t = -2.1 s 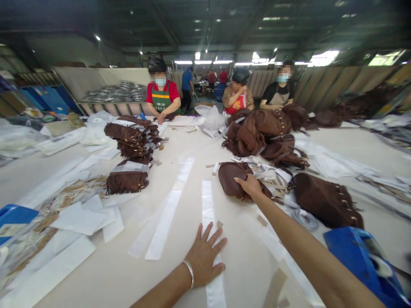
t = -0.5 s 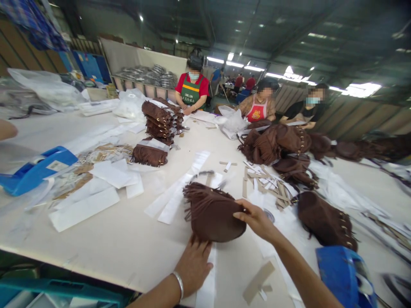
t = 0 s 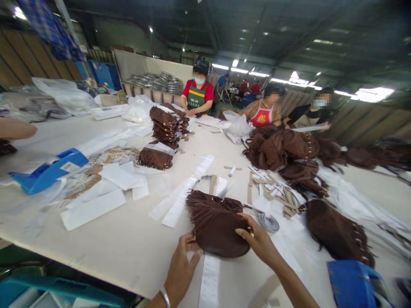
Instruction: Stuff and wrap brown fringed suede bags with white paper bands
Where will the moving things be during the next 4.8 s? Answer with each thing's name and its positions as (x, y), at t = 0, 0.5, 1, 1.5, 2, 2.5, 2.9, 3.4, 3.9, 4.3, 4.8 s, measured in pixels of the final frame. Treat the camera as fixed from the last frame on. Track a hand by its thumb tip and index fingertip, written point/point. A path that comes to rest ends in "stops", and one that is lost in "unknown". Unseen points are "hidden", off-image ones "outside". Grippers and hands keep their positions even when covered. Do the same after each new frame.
left hand: (199, 252)/(196, 239) (203, 233)/(196, 224) (202, 222)/(198, 217) (197, 226)/(196, 221) (220, 219)/(225, 213) (210, 228)/(216, 227) (208, 228)/(219, 221) (208, 230)/(220, 225) (207, 241)/(217, 230) (207, 245)/(215, 232) (204, 249)/(213, 236)
right hand: (240, 231)/(239, 216) (241, 246)/(239, 227) (238, 237)/(239, 233) (234, 239)/(235, 239) (238, 244)/(236, 233) (239, 244)/(247, 239) (244, 248)/(244, 249) (244, 247)/(239, 232) (240, 248)/(237, 229) (228, 252)/(218, 238) (229, 258)/(218, 245)

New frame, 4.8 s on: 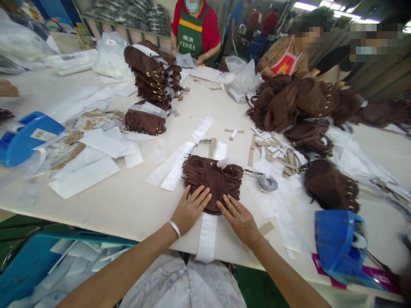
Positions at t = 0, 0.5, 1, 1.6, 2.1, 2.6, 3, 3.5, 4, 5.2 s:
left hand: (204, 207)/(212, 196) (205, 210)/(213, 200) (206, 212)/(211, 201) (186, 193)/(190, 185) (189, 190)/(193, 185) (189, 191)/(193, 183) (187, 189)/(192, 182) (203, 194)/(205, 194) (204, 195)/(205, 194) (192, 192)/(196, 189)
right hand: (228, 213)/(218, 204) (228, 213)/(219, 206) (216, 199)/(205, 191) (208, 181)/(202, 176) (209, 176)/(205, 175) (209, 176)/(205, 175) (208, 177)/(204, 177) (208, 181)/(201, 173) (195, 168)/(190, 163) (189, 149)/(195, 160)

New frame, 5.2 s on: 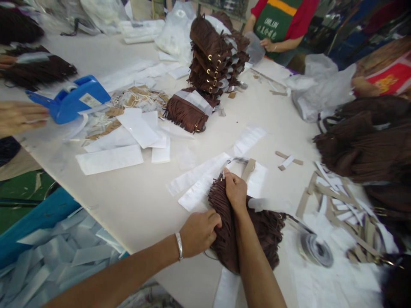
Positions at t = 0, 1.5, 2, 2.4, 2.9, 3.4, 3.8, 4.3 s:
brown fringed suede bag: (243, 228) (243, 226) (242, 228) (248, 233) (242, 232) (245, 233) stops
left hand: (212, 230)/(219, 229) (231, 233)/(241, 212) (216, 252)/(228, 234) (217, 256)/(228, 237) (216, 204)/(211, 209) unknown
right hand: (229, 170)/(230, 185) (236, 168)/(234, 177) (235, 168)/(233, 174) (229, 202)/(226, 191) (230, 211)/(226, 201) (219, 218)/(220, 205) (228, 219)/(224, 208) (230, 218)/(225, 208)

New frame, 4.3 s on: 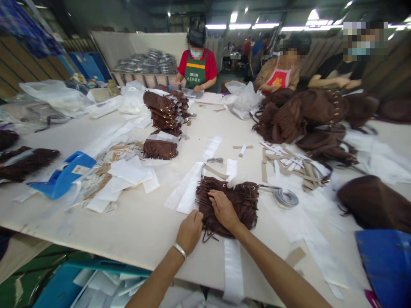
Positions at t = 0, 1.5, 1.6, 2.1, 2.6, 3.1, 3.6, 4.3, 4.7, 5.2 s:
brown fringed suede bag: (227, 205) (233, 208) (233, 208) (237, 211) (240, 212) (237, 212) (239, 208) (241, 206) (237, 206) (238, 204)
left hand: (199, 219)/(203, 220) (235, 219)/(240, 221) (235, 219)/(241, 222) (248, 231)/(249, 219) (245, 233)/(243, 219) (251, 233)/(261, 221) (256, 225)/(270, 219) (255, 223)/(266, 226) (254, 230)/(266, 226) (256, 238)/(262, 237)
right hand: (212, 200)/(207, 195) (257, 216)/(262, 197) (255, 217)/(259, 199) (260, 218)/(262, 216) (270, 236)/(264, 235) (264, 231)/(260, 225) (270, 191)/(266, 186) (258, 184)/(258, 187) stops

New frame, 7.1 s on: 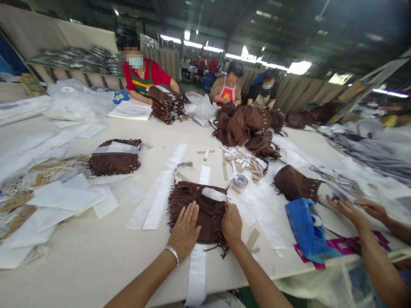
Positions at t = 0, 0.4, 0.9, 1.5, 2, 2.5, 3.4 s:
left hand: (198, 223)/(201, 206) (196, 226)/(191, 209) (198, 227)/(195, 209) (200, 229)/(198, 211) (206, 220)/(200, 222) (196, 219)/(197, 214) (188, 220)/(192, 206)
right hand: (229, 209)/(225, 206) (202, 229)/(192, 218) (240, 218)/(240, 208) (234, 217)/(231, 210) (209, 223)/(207, 218) (212, 211)/(204, 204) (200, 207)/(203, 206)

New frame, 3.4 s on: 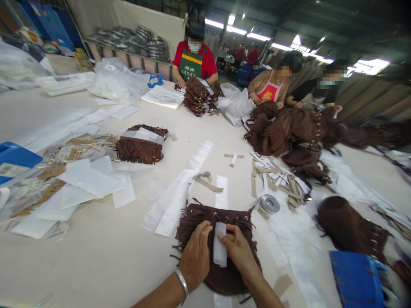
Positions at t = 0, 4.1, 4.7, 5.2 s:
brown fringed suede bag: (216, 246) hidden (214, 200) hidden
left hand: (204, 243)/(212, 227) (117, 127)/(113, 123) (126, 137)/(121, 137) (108, 118)/(104, 120)

